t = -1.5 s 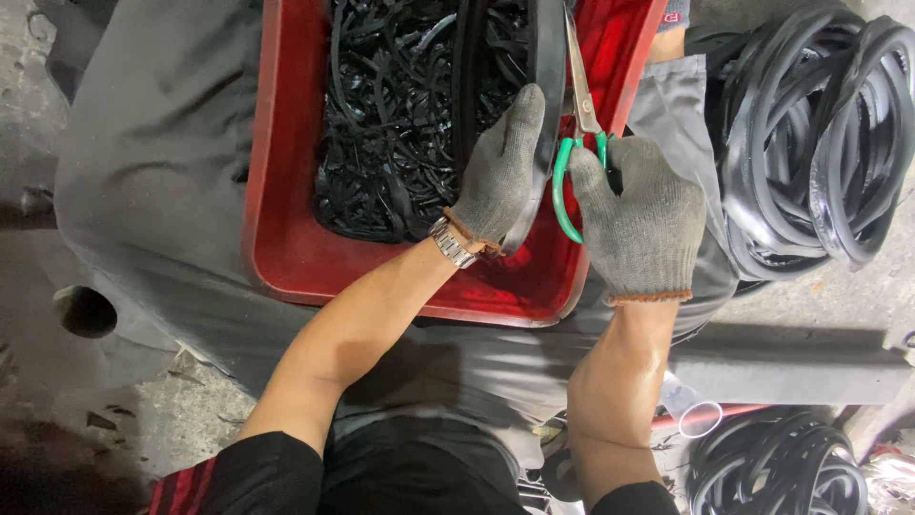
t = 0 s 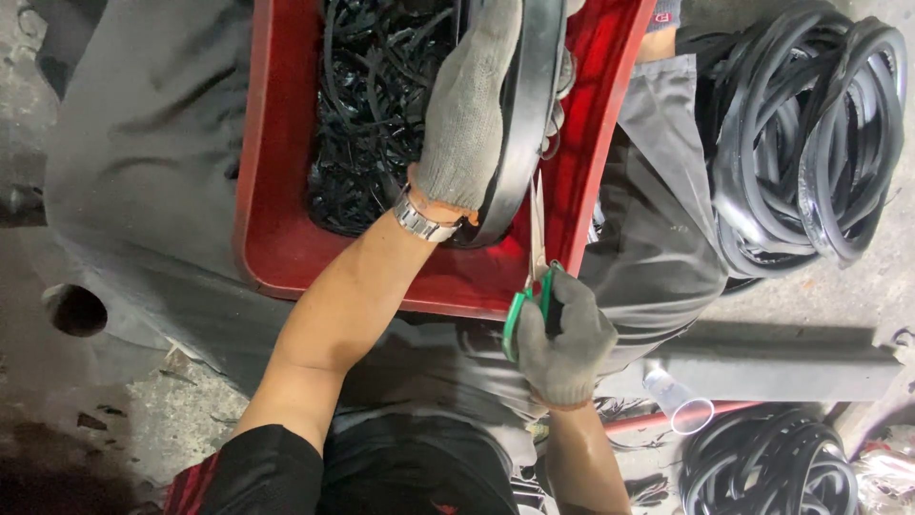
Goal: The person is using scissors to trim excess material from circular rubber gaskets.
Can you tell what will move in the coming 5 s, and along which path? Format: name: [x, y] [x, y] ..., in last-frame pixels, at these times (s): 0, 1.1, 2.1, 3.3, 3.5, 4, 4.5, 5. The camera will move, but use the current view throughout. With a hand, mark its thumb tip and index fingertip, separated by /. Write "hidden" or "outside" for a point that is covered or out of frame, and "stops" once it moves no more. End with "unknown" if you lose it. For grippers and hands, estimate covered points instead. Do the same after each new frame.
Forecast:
green-handled scissors: [538, 272] [517, 231] [516, 222] [535, 185] [548, 165] [524, 217] [532, 257] [513, 230]
black rubber ring gasket: [518, 100] [504, 89] [501, 91] [513, 88] [516, 91] [491, 113] [522, 95] [500, 89]
left hand: outside/[566, 26] [493, 30]/[544, 45] [490, 32]/[539, 40] [506, 55]/[547, 48] [515, 63]/[557, 59] outside/[515, 3] outside/[577, 2] outside/[533, 13]
right hand: [534, 299]/[553, 272] [498, 252]/[538, 230] [502, 246]/[532, 229] [519, 209]/[549, 198] [537, 190]/[563, 182] [525, 243]/[537, 232] [530, 290]/[549, 265] [499, 257]/[535, 235]

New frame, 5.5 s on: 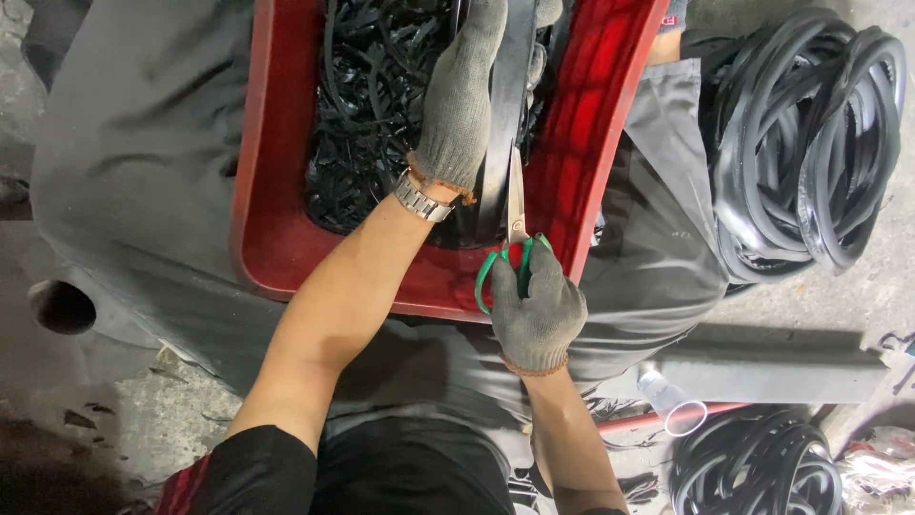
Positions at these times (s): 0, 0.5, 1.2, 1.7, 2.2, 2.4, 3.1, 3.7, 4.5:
green-handled scissors: [516, 232] [521, 227] [528, 212] [540, 197] [553, 177] [557, 171] [567, 144] [581, 153] [526, 268]
black rubber ring gasket: [503, 97] [507, 95] [514, 93] [518, 97] [521, 97] [522, 96] [521, 95] [525, 112] [519, 102]
left hand: [487, 10]/[540, 31] [493, 23]/[536, 26] [502, 36]/[540, 22] [510, 43]/[559, 41] [520, 56]/[561, 51] [518, 55]/[561, 45] [524, 64]/[565, 57] [523, 59]/[564, 96] [508, 11]/[562, 30]
right hand: [500, 260]/[536, 237] [504, 254]/[539, 238] [511, 241]/[541, 226] [523, 223]/[552, 210] [541, 207]/[568, 197] [543, 202]/[571, 192] [558, 175]/[582, 172] [578, 182]/[589, 188] [517, 295]/[544, 273]

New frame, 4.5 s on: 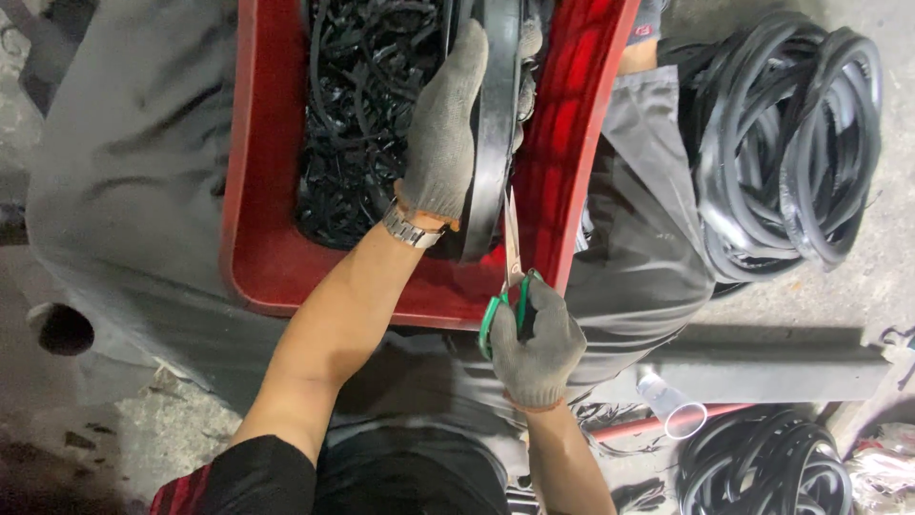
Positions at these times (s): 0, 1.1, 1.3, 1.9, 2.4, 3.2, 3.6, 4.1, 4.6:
green-handled scissors: [513, 272] [507, 240] [508, 237] [518, 217] [522, 204] [532, 181] [535, 165] [535, 146] [540, 153]
left hand: [472, 27]/[529, 41] [458, 53]/[505, 38] [461, 55]/[504, 43] [474, 59]/[520, 55] [479, 67]/[523, 60] [484, 72]/[524, 64] [488, 78]/[524, 64] [487, 80]/[500, 60] [475, 73]/[523, 66]
right hand: [506, 300]/[531, 277] [491, 270]/[526, 245] [493, 267]/[528, 242] [505, 248]/[535, 231] [510, 231]/[537, 219] [521, 213]/[548, 206] [522, 198]/[553, 197] [525, 178]/[555, 181] [530, 182]/[557, 187]

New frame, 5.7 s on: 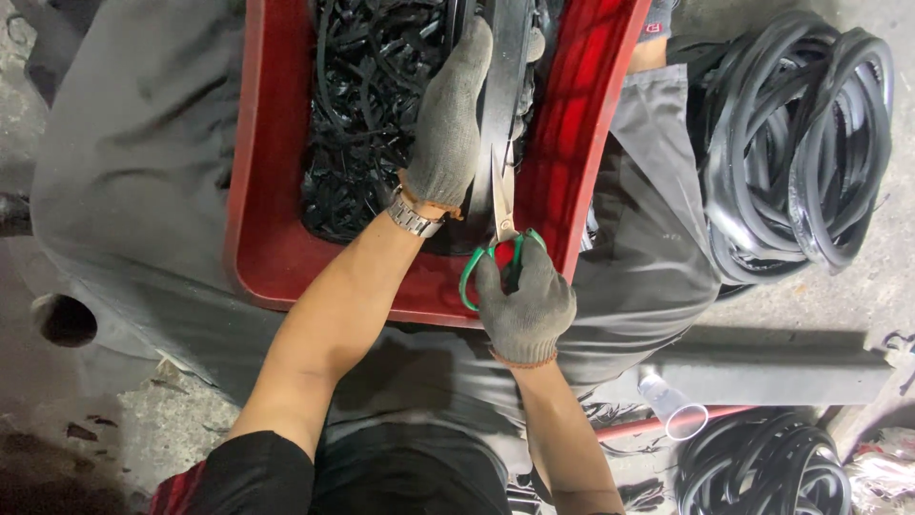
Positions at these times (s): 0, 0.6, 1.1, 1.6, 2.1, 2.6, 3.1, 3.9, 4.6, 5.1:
green-handled scissors: [505, 230] [505, 216] [509, 205] [523, 184] [534, 164] [541, 152] [503, 239] [497, 215] [500, 202] [507, 186]
black rubber ring gasket: [495, 106] [494, 101] [498, 98] [506, 101] [509, 98] [509, 101] [466, 119] [491, 97] stops
left hand: [472, 33]/[527, 46] [471, 37]/[519, 23] [474, 40]/[525, 34] [485, 56]/[534, 59] [498, 63]/[543, 69] [497, 68]/[538, 61] [432, 17]/[502, 37] [464, 24]/[505, 6] [471, 32]/[515, 16] [472, 40]/[514, 31]
right hand: [484, 257]/[529, 234] [483, 242]/[526, 218] [488, 233]/[522, 219] [509, 210]/[537, 198] [519, 192]/[544, 184] [531, 179]/[550, 172] [493, 265]/[515, 256] [472, 237]/[518, 215] [475, 228]/[519, 202] [488, 213]/[521, 199]

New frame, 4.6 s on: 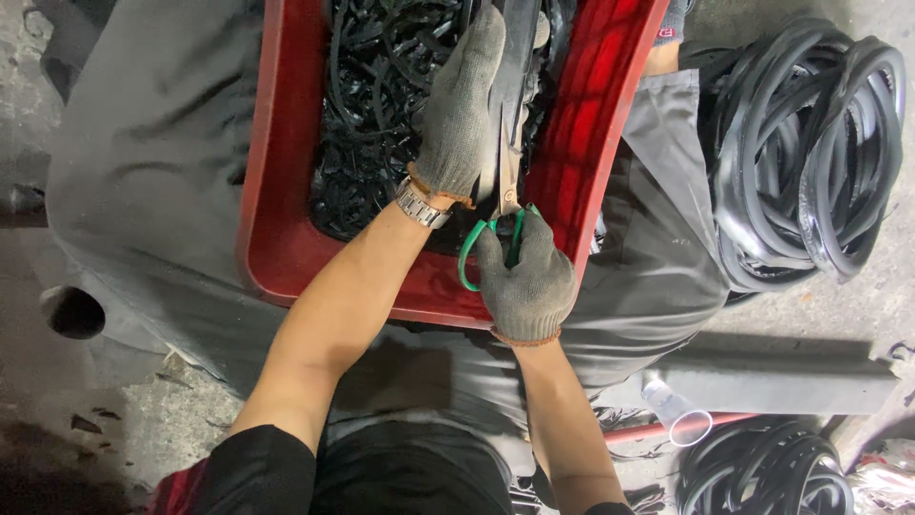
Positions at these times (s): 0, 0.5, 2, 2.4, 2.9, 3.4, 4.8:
green-handled scissors: [508, 203] [516, 188] [505, 242] [511, 224] [518, 206] [531, 184] [503, 229]
left hand: [486, 31]/[529, 17] [486, 39]/[527, 31] [482, 19]/[533, 52] [487, 42]/[530, 38] [500, 39]/[536, 49] [503, 54]/[547, 68] [499, 42]/[542, 30]
right hand: [482, 229]/[527, 204] [495, 214]/[529, 201] [489, 268]/[527, 243] [487, 250]/[522, 230] [495, 233]/[534, 216] [516, 212]/[541, 206] [479, 252]/[518, 227]

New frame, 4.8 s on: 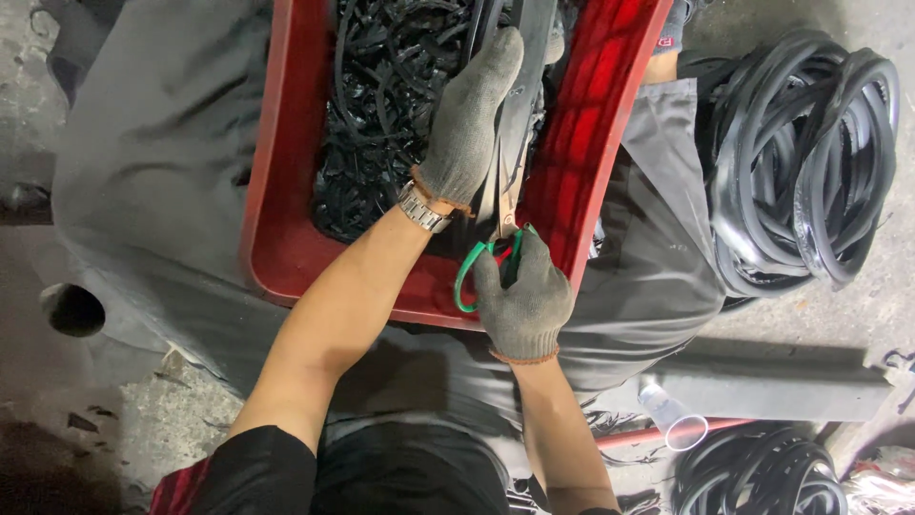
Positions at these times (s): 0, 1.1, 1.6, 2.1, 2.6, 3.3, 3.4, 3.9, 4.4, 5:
green-handled scissors: [505, 229] [514, 199] [537, 176] [527, 212] [478, 239] [585, 228] [582, 220] [634, 116] outside outside
black rubber ring gasket: [512, 100] [507, 101] [518, 107] [517, 117] [460, 159] [446, 289] [453, 297] hidden [743, 167] [865, 191]
left hand: [501, 45]/[543, 34] [500, 49]/[543, 43] [513, 52]/[553, 47] [482, 26]/[492, 25] [477, 135]/[488, 138] [473, 270]/[573, 240] [492, 232]/[519, 266] unknown
right hand: [480, 251]/[519, 227] [493, 224]/[523, 212] [525, 200]/[544, 188] [499, 240]/[523, 222] [458, 265]/[477, 241] [542, 234]/[555, 247] [538, 228]/[552, 239] [657, 79]/[654, 45] [903, 138]/outside outside

